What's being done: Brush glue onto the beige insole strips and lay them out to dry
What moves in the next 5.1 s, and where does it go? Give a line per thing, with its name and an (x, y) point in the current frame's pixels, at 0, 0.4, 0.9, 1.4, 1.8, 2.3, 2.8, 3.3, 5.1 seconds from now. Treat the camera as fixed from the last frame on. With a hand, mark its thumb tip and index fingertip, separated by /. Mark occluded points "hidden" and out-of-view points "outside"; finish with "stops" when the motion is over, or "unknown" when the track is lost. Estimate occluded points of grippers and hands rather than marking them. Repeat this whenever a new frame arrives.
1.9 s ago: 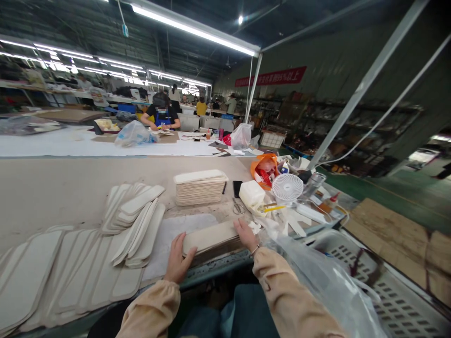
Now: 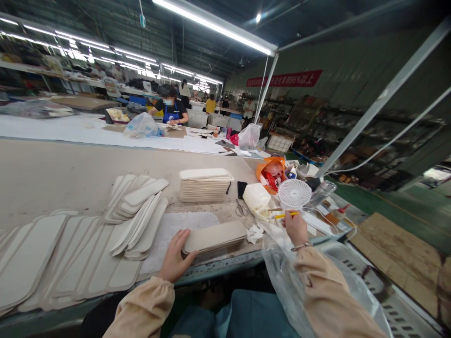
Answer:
yellow-handled glue brush: (280, 216) (277, 211) (261, 214) (199, 233) (220, 228) (249, 224) (205, 238) (247, 229) hidden
left hand: (194, 249)/(190, 231) (193, 249)/(189, 231) (195, 253)/(187, 227) (196, 254)/(185, 225) (195, 253)/(186, 226) (195, 253)/(187, 226) (195, 254)/(187, 225) (195, 253)/(188, 226) (175, 250)/(175, 231)
right hand: (285, 211)/(287, 213) (279, 208)/(281, 209) (274, 213)/(272, 212) (213, 223)/(213, 225) (229, 219)/(230, 221) (255, 217)/(255, 220) (216, 228)/(216, 230) (254, 223)/(253, 224) unknown

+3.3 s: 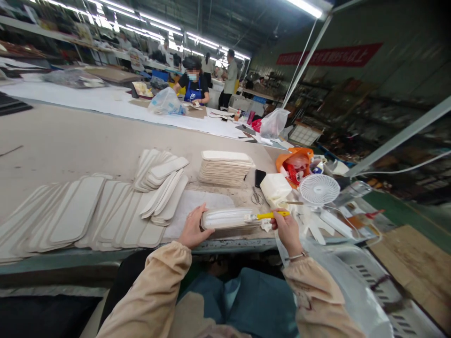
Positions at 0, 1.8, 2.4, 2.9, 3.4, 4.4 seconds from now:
yellow-handled glue brush: (268, 216) hidden hidden (266, 234) (267, 231) (280, 208)
white insole strip: hidden hidden hidden hidden (121, 220) (239, 211)
left hand: (212, 229)/(207, 204) (195, 223)/(195, 207) (142, 212)/(150, 209) (150, 215)/(147, 210) (131, 203)/(136, 207) (208, 205)/(205, 212)

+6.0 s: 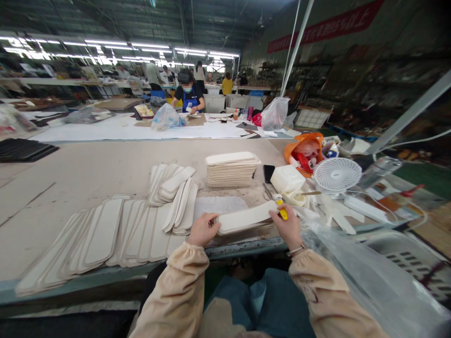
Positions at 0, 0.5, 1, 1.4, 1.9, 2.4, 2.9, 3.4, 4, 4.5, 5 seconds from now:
yellow-handled glue brush: (280, 207) (283, 207) (257, 214) (278, 210) (279, 208) (281, 207) (280, 208) (280, 210) stops
right hand: (272, 211)/(278, 211) (274, 212)/(278, 209) (253, 229)/(253, 228) (269, 219)/(272, 218) (272, 215)/(276, 212) (272, 213)/(276, 211) (272, 213)/(276, 212) (273, 215)/(275, 214) stops

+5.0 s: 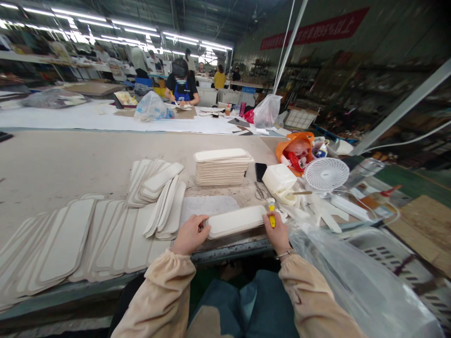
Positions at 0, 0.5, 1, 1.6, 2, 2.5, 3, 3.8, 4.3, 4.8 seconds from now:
yellow-handled glue brush: (272, 213) (273, 215) (276, 212) (273, 209) (278, 203) (271, 202) (269, 202) (271, 198) (278, 198) (297, 200)
beige insole strip: (237, 223) (237, 223) (237, 223) (236, 222) (236, 221) (236, 227) (236, 230) (250, 232) (258, 226) (267, 227)
white insole strip: (237, 221) (238, 220) (238, 220) (236, 220) (237, 218) (236, 222) (236, 224) (247, 225) (251, 220) (259, 221)
stack of beige insole strips: (237, 232) (237, 232) (237, 232) (237, 232) (237, 232) (237, 232) (237, 232) (236, 233) (247, 230) (235, 223)
left hand: (207, 226)/(208, 220) (208, 227)/(208, 219) (208, 226)/(209, 220) (208, 227)/(209, 220) (206, 228)/(208, 220) (205, 230)/(209, 224) (204, 230)/(210, 224) (237, 224)/(238, 213) (242, 223)/(242, 216) (224, 216)/(221, 224)
right hand: (265, 216)/(267, 216) (266, 217)/(270, 217) (267, 216)/(270, 214) (263, 214)/(268, 211) (269, 207)/(274, 204) (267, 209)/(267, 206) (263, 213)/(264, 206) (263, 209)/(268, 206) (269, 209)/(275, 204) (282, 212)/(296, 208)

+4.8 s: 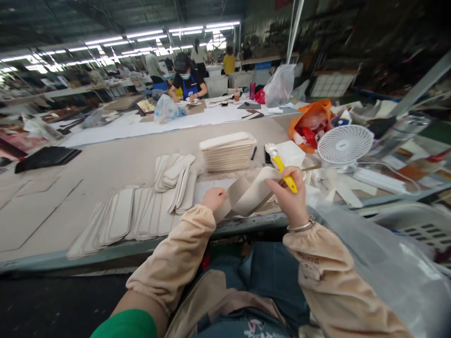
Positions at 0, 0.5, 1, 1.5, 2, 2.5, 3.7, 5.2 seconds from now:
yellow-handled glue brush: (283, 169) (302, 171) (309, 173) (282, 158) (274, 165) (281, 169) stops
beige insole strip: (254, 194) (265, 193) (271, 206) (251, 193) (251, 198) (259, 200) (260, 202) (254, 210)
white insole strip: (254, 193) (263, 192) (268, 204) (250, 192) (251, 198) (258, 200) (259, 201) (254, 210)
left hand: (226, 193)/(225, 200) (232, 183)/(234, 181) unknown
right hand: (268, 181)/(283, 176) (288, 180)/(303, 177) (293, 177)/(308, 178) (269, 162)/(281, 165) (263, 169)/(274, 170) (269, 172)/(281, 173) (270, 175)/(280, 176) (272, 175)/(282, 177)

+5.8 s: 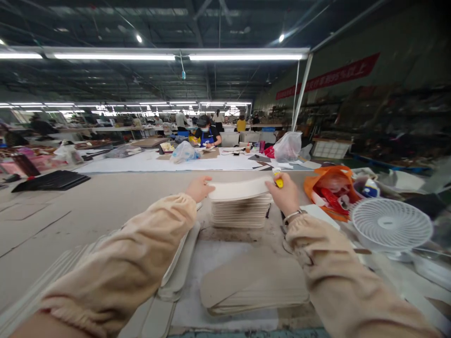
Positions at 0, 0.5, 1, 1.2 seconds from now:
yellow-handled glue brush: (278, 178) (281, 184) (316, 275) (324, 280)
left hand: (214, 189)/(212, 182) (216, 200)/(212, 193) (223, 311)/(224, 266) (223, 307)/(224, 271)
right hand: (267, 182)/(276, 182) (270, 190)/(276, 189) (305, 281)/(313, 281) (313, 284)/(321, 284)

